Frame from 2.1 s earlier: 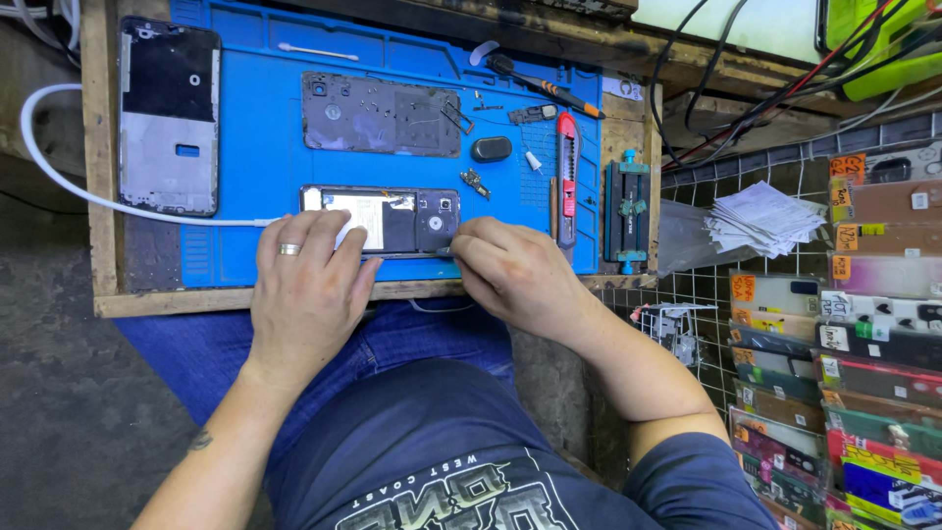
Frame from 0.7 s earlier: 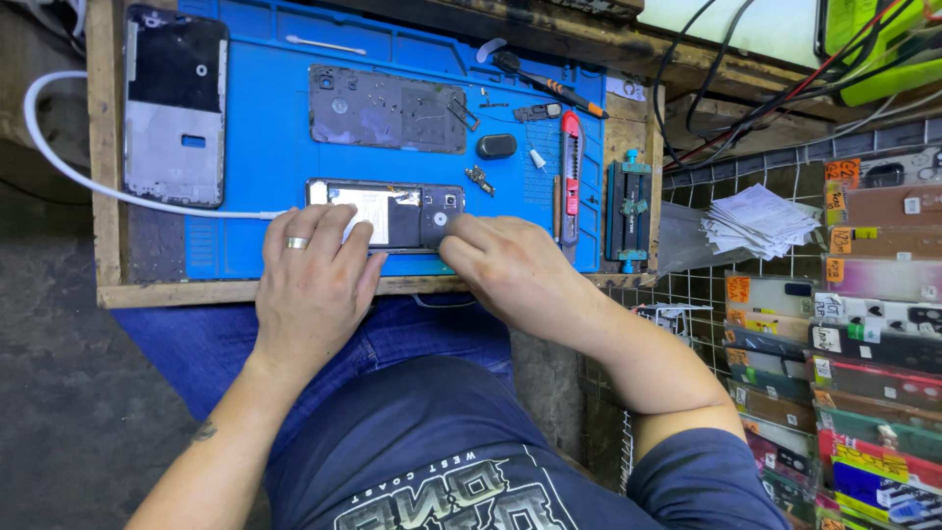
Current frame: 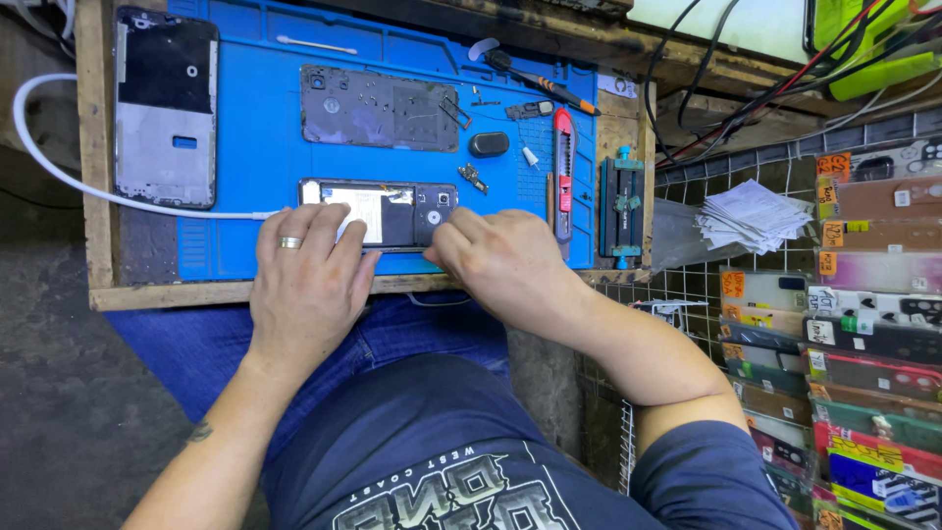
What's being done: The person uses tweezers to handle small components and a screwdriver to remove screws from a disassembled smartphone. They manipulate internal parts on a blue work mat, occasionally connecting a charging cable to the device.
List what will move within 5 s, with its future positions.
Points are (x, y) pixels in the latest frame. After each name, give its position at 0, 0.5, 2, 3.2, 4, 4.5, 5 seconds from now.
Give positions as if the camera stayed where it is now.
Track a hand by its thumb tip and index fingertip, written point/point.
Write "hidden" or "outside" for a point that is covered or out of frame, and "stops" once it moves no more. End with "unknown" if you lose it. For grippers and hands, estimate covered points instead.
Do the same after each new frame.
silver precision screwdriver: hidden (503, 208) (505, 141) (526, 138) (537, 148) (547, 211) (537, 210)
left hand: (375, 259)/(359, 224) (376, 259)/(359, 227) (410, 258)/(408, 235) (355, 145)/(341, 155) (412, 116)/(401, 117) (440, 194)/(448, 208) (441, 196)/(448, 209)
right hand: (422, 255)/(455, 254) (431, 254)/(451, 247) (509, 214)/(515, 197) (509, 150)/(555, 109) (523, 159)/(573, 120) (523, 223)/(599, 194) (517, 221)/(587, 193)

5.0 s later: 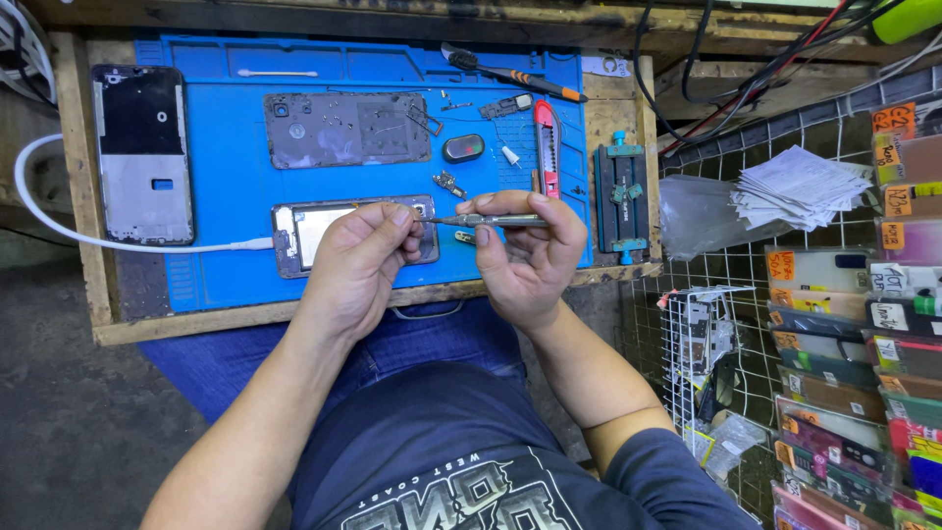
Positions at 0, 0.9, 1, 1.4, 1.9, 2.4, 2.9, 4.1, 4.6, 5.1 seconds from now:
silver precision screwdriver: (492, 221) (456, 231) (456, 233) hidden hidden hidden hidden (503, 183) (489, 188) (456, 209)
left hand: (402, 213)/(412, 226) (401, 264)/(420, 233) (400, 266)/(419, 233) (382, 256)/(371, 213) (378, 282)/(351, 215) (362, 249)/(343, 206) (358, 137)/(354, 137) (426, 212)/(419, 210) (432, 226)/(427, 220) (408, 239)/(426, 221)
right hand: (478, 232)/(536, 199) (446, 239)/(452, 209) (443, 238)/(449, 210) (426, 250)/(451, 242) (426, 238)/(449, 234) (419, 247)/(438, 236) (424, 239)/(446, 230) (493, 199)/(542, 146) (482, 203)/(510, 144) (451, 222)/(460, 181)

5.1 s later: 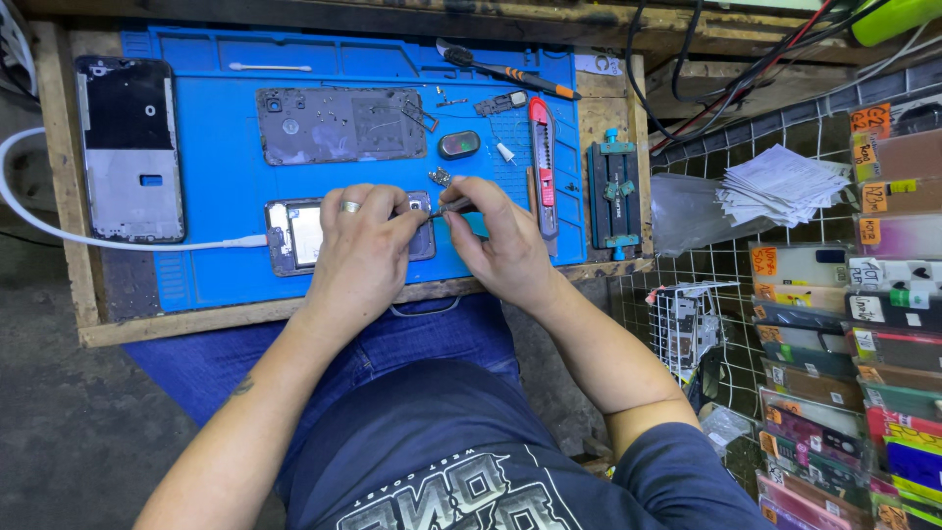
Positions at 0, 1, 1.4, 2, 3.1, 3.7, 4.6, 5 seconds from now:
silver precision screwdriver: (455, 205) hidden hidden hidden (492, 167) (462, 228) hidden hidden
left hand: (406, 235)/(423, 217) (368, 277)/(342, 204) (356, 231)/(345, 189) (366, 108)/(368, 113) (420, 199)/(416, 198) (413, 257)/(433, 241) (371, 256)/(362, 215) (356, 244)/(342, 205)
right hand: (449, 218)/(459, 177) (431, 218)/(458, 210) (424, 216)/(443, 204) (429, 210)/(451, 198) (477, 185)/(516, 127) (456, 239)/(458, 205) (438, 242)/(463, 230) (439, 241)/(457, 227)

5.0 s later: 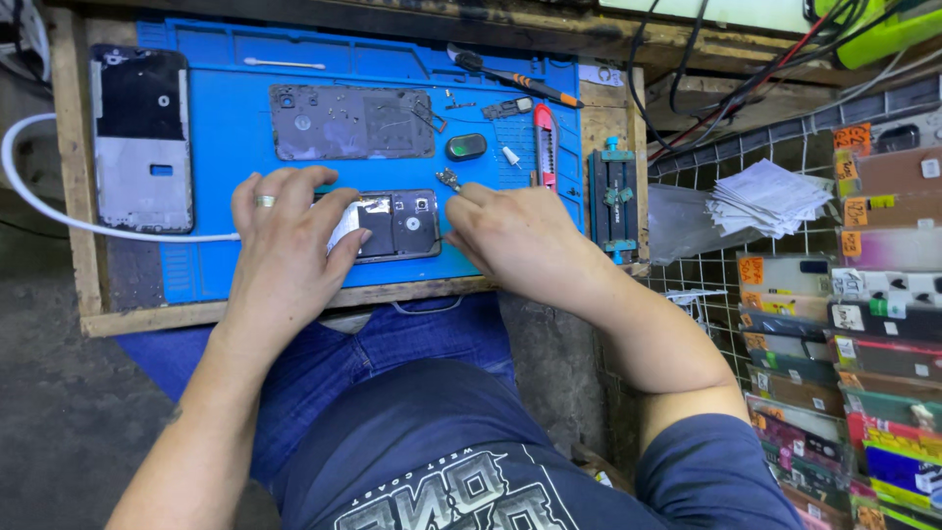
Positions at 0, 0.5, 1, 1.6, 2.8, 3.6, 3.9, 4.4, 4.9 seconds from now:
silver precision screwdriver: hidden hidden hidden (472, 217) (500, 219) (496, 219) (492, 230) (494, 236) (494, 238)
left hand: (365, 240)/(353, 200) (349, 201)/(341, 169) (334, 111)/(338, 109) (359, 109)/(350, 122) (424, 231)/(426, 232) (425, 239)/(422, 240) (415, 248)/(410, 248) stops
right hand: (448, 238)/(467, 225) (446, 241)/(469, 233) (467, 247)/(466, 232) (483, 227)/(485, 216) (487, 232)/(526, 190) (484, 236)/(517, 190) (478, 247)/(510, 203) (480, 252)/(516, 209) (480, 253)/(517, 213)

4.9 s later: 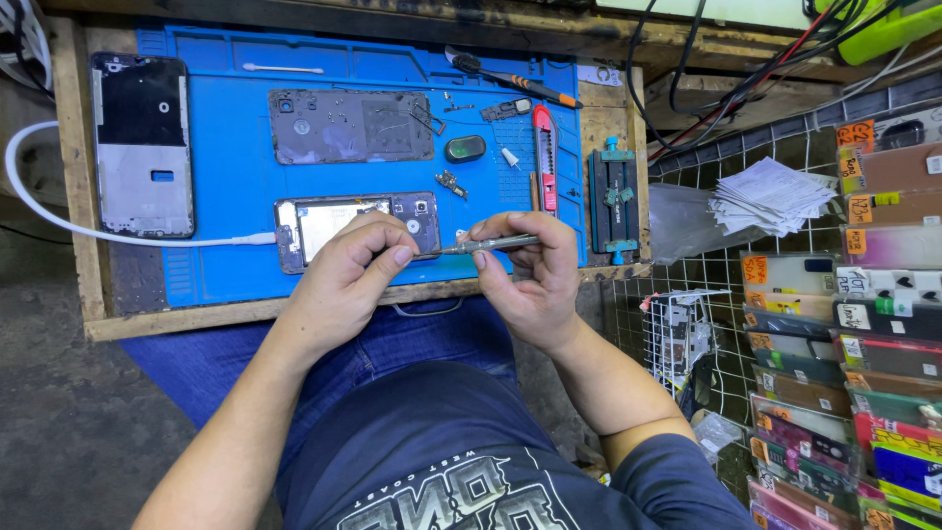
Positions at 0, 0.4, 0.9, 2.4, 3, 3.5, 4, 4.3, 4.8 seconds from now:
silver precision screwdriver: (492, 244) (488, 248) (481, 250) hidden hidden hidden hidden hidden (490, 148)
left hand: (409, 253)/(412, 255) (411, 251)/(412, 256) (420, 261)/(423, 256) (358, 261)/(348, 224) (387, 289)/(387, 250) (378, 284)/(389, 245) (383, 284)/(388, 248) (389, 286)/(389, 249) (330, 174)/(322, 152)
right hand: (477, 258)/(514, 219) (477, 261)/(512, 225) (472, 263)/(492, 228) (442, 278)/(446, 267) (421, 246)/(457, 244) (429, 252)/(462, 246) (433, 254)/(456, 246) (460, 251)/(434, 232) (481, 158)/(505, 124)

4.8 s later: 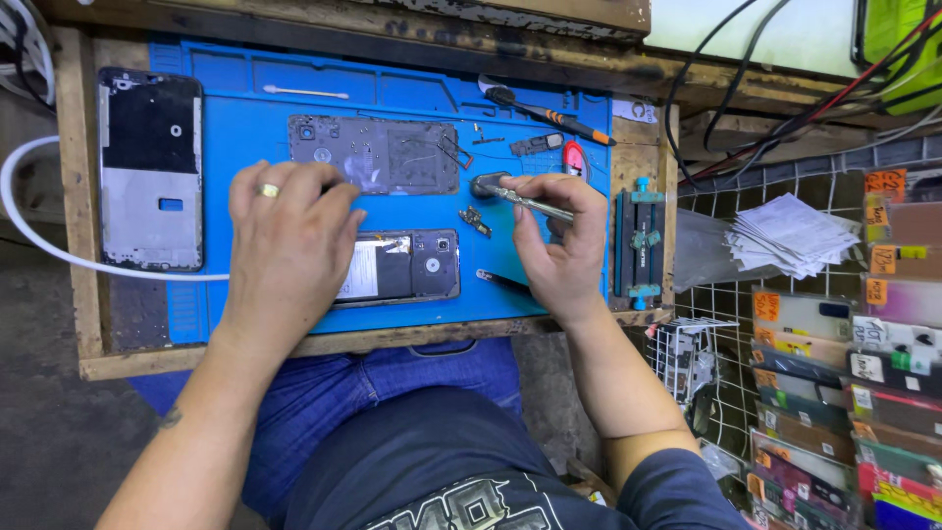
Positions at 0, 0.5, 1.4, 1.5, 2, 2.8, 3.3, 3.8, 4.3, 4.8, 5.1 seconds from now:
silver precision screwdriver: (527, 202) (522, 191) (534, 207) (532, 214) (530, 226) (532, 231) (496, 224) (472, 236) hidden hidden hidden
left hand: (360, 218)/(354, 196) (359, 155)/(367, 146) (428, 217)/(420, 191) (436, 225)/(427, 190) (435, 228)/(429, 205) (447, 244)/(447, 230) (432, 251)/(451, 223) (426, 265)/(445, 222) (400, 274)/(397, 232) (356, 311)/(342, 228) (357, 311)/(344, 233)
right hand: (515, 209)/(546, 182) (510, 203)/(547, 171) (520, 218)/(568, 180) (517, 226)/(566, 190) (516, 237)/(567, 204) (516, 241)/(568, 196) (481, 236)/(508, 194) (470, 244)/(476, 222) (445, 230)/(481, 231) (439, 239)/(466, 234) (447, 248)/(450, 230)

